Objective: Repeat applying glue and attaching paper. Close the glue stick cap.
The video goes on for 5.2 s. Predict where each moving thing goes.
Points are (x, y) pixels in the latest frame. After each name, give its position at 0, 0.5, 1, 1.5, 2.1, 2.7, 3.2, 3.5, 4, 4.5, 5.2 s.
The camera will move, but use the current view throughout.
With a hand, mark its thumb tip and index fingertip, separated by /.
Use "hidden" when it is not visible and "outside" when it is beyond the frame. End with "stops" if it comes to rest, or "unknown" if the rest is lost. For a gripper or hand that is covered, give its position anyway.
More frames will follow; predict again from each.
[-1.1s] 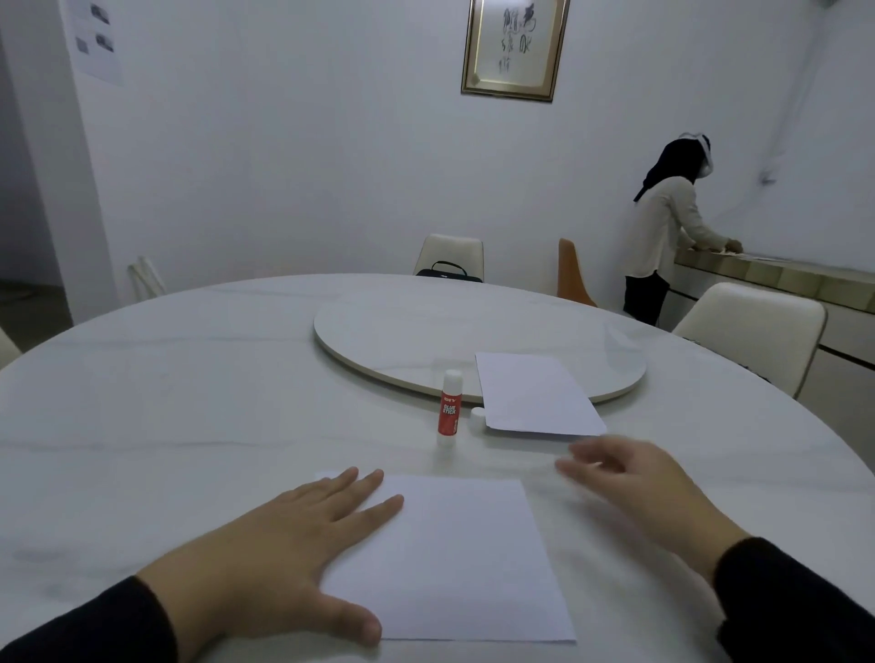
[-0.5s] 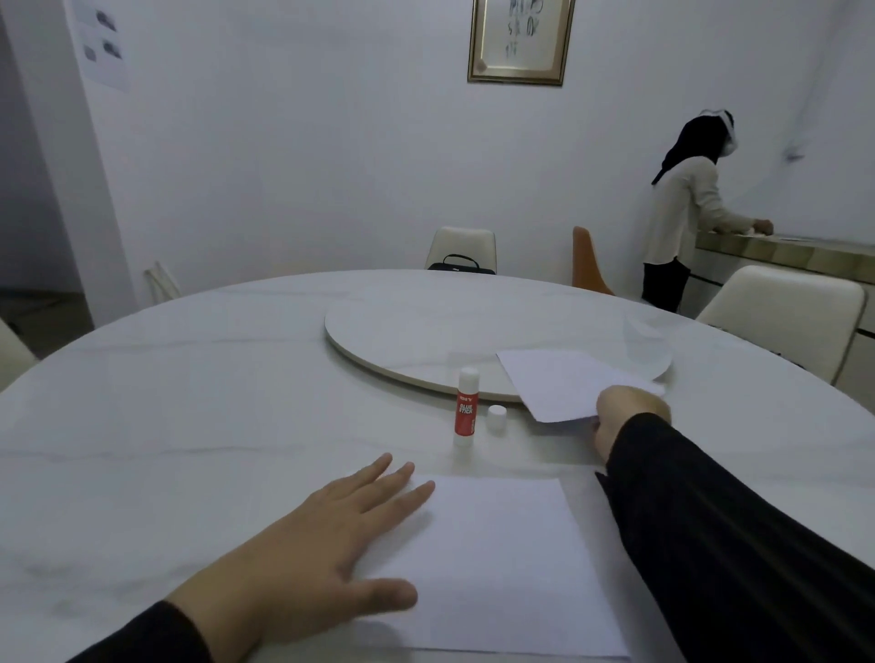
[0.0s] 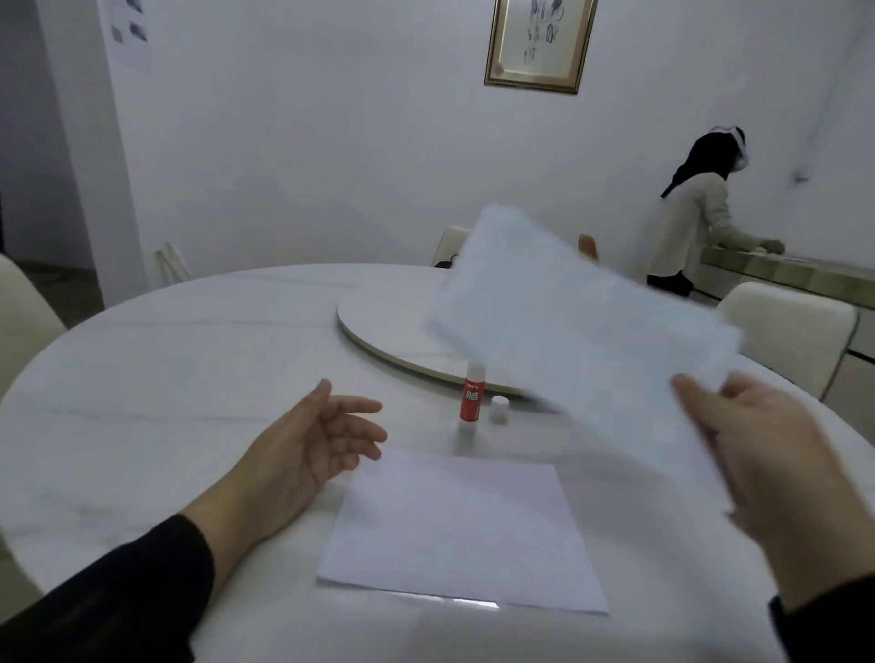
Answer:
white paper sheet: (581, 342) (466, 498) (470, 510) (470, 518) (464, 526) (459, 525) (459, 528) (460, 526) (457, 511) stops
red and white glue stick: (472, 396) (472, 396) (472, 396) (472, 396) (472, 396) (472, 396) (472, 396) (472, 396) (472, 396) (472, 396) (462, 367)
left hand: (330, 381)/(381, 412) (354, 455)/(356, 446) (362, 463)/(374, 447) (354, 479)/(365, 460) (355, 481)/(365, 458) (364, 469)/(362, 466) (363, 494)/(361, 465) (360, 486)/(361, 461) (430, 536)/(431, 434) (459, 394)/(437, 365) (457, 347)/(474, 340)
right hand: (668, 376)/(665, 386) (555, 480)/(546, 474) (554, 494)/(556, 493) (555, 499)/(563, 485) (549, 490)/(560, 501) (555, 482)/(560, 497) (544, 483)/(564, 495) (545, 476)/(562, 453) (490, 506)/(515, 436) (510, 473)/(521, 439) (490, 397)/(464, 414)

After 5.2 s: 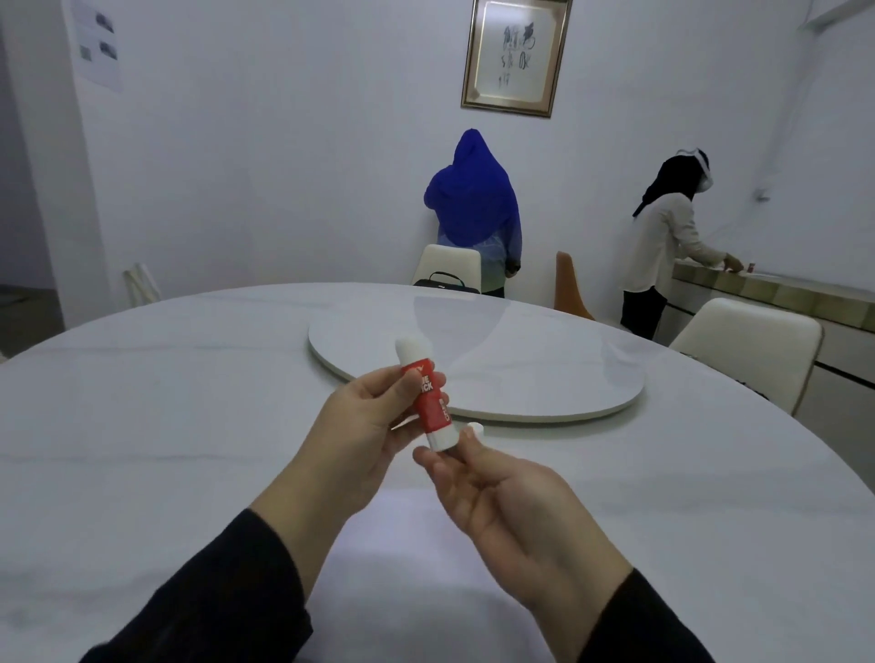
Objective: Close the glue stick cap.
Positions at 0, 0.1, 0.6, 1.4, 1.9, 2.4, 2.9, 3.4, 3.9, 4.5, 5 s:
red and white glue stick: (428, 395) (424, 402) (437, 409) (419, 415) (413, 416) (414, 420) (422, 427) (440, 440) (436, 434) (437, 436) (436, 420)
small white glue cap: (474, 429) (474, 429) (474, 429) (474, 429) (474, 429) (474, 441) (487, 383) (455, 393) (442, 387) (443, 390) (443, 378)
left hand: (420, 376)/(439, 368) (412, 378)/(432, 370) (428, 390)/(444, 380) (410, 392)/(429, 388) (409, 382)/(427, 388) (410, 398)/(439, 398) (419, 408)/(445, 406) (440, 423)/(469, 428) (433, 415)/(460, 419) (436, 418)/(462, 421) (426, 400)/(448, 402)
right hand: (456, 429)/(429, 448) (440, 437)/(417, 446) (419, 450)/(435, 431) (455, 427)/(418, 444) (477, 427)/(484, 401) (470, 428)/(467, 403) (475, 385)/(472, 358) (448, 389)/(437, 375) (452, 386)/(445, 373) (437, 385)/(441, 377) (433, 391)/(437, 363)

